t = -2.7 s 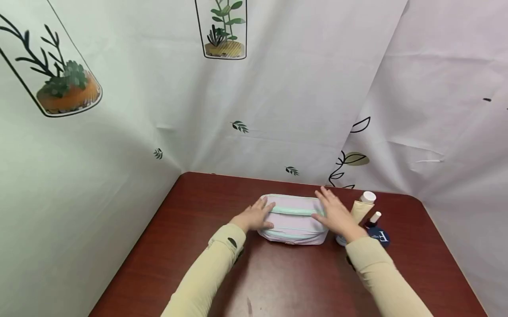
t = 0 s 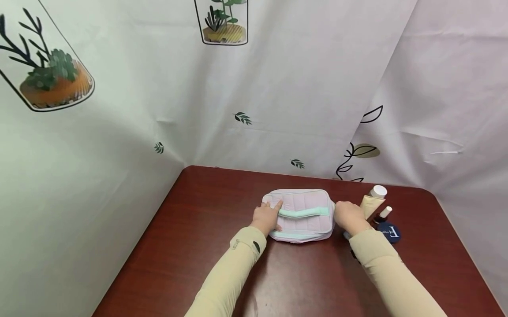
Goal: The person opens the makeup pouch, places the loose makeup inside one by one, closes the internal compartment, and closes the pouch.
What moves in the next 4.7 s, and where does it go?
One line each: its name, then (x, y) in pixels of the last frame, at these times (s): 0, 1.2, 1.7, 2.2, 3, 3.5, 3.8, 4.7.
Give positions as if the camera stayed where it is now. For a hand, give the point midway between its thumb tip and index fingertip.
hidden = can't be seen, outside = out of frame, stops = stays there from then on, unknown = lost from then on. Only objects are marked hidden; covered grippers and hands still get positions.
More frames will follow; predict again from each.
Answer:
left hand: (279, 217) (279, 218) (279, 217) (277, 230) (279, 234) stops
right hand: (339, 217) (323, 246) (317, 247) (321, 223) (324, 216) stops

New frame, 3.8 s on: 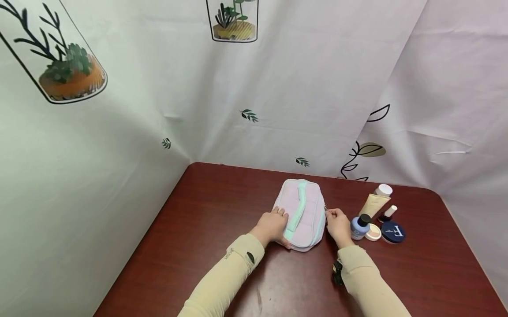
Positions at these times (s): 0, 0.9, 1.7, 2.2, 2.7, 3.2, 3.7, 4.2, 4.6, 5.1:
lilac makeup pouch with mint handle: (299, 214) (299, 213) (297, 209) (294, 205) (286, 205) (288, 210) (288, 212) (287, 211) (286, 209) (280, 206)
left hand: (286, 234) (287, 233) (288, 231) (290, 230) (297, 230) (276, 219) (282, 222) (284, 219) stops
right hand: (327, 214) (326, 216) (324, 217) (323, 219) (320, 224) (323, 219) (324, 220) (324, 224) (323, 226) (316, 230)

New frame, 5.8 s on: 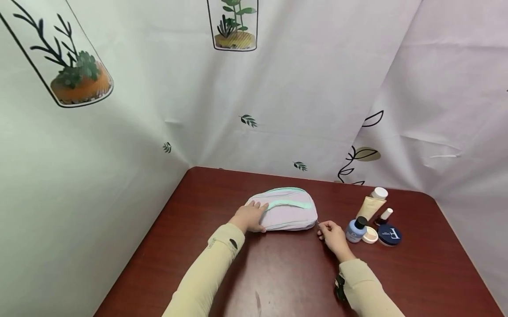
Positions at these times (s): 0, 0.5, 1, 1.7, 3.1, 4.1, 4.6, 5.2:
lilac makeup pouch with mint handle: (282, 210) (283, 210) (284, 220) (287, 214) (293, 209) (297, 216) (297, 213) (298, 211)
left hand: (264, 220) (267, 221) (263, 210) (277, 242) (267, 228) (264, 200) (265, 184) (267, 178)
right hand: (319, 229) (308, 234) (318, 222) (307, 227) (327, 222) (327, 214) (346, 209) (363, 216)

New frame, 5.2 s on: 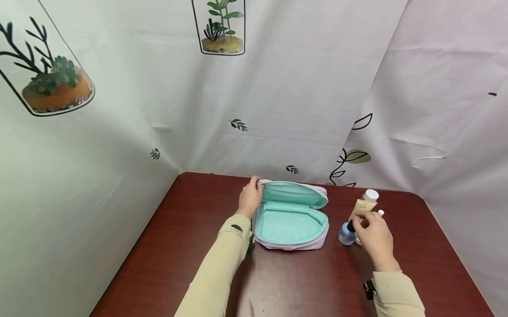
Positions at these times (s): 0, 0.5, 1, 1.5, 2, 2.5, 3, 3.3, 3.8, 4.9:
dark red nail polish with white cap: (379, 216) (377, 217) (375, 219) (373, 220) (395, 203) (313, 184) (281, 189) (277, 189) (274, 191) hidden
right hand: (355, 219) (375, 216) (381, 213) (380, 215) (404, 193) (317, 176) (280, 189) (276, 188) (273, 190) (271, 201)

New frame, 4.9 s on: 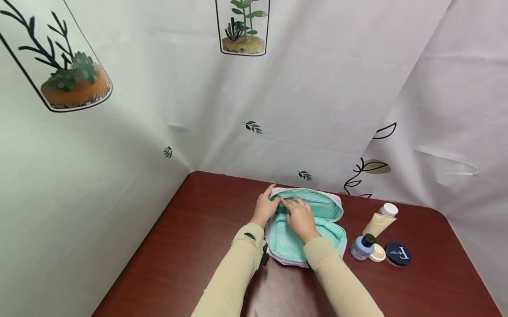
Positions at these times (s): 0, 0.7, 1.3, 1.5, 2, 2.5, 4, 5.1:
round navy compact: (398, 254) (398, 254) (398, 254) (398, 254) (397, 255) (397, 252) (373, 193) (313, 201)
right hand: (282, 208) (320, 187) (406, 194) (417, 209) (403, 243) (397, 250) (374, 185) (315, 197)

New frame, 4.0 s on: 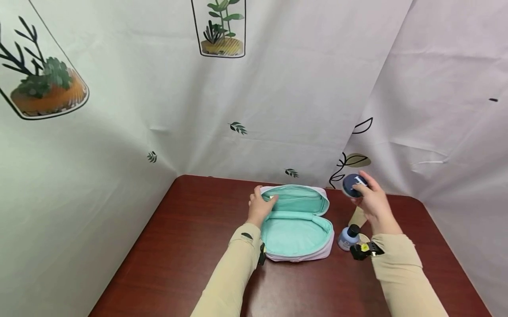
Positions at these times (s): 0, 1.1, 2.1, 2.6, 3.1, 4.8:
round navy compact: (355, 185) (299, 197) (289, 203) stops
right hand: (356, 177) (301, 193) (287, 202) (288, 207) (290, 208) (364, 241)

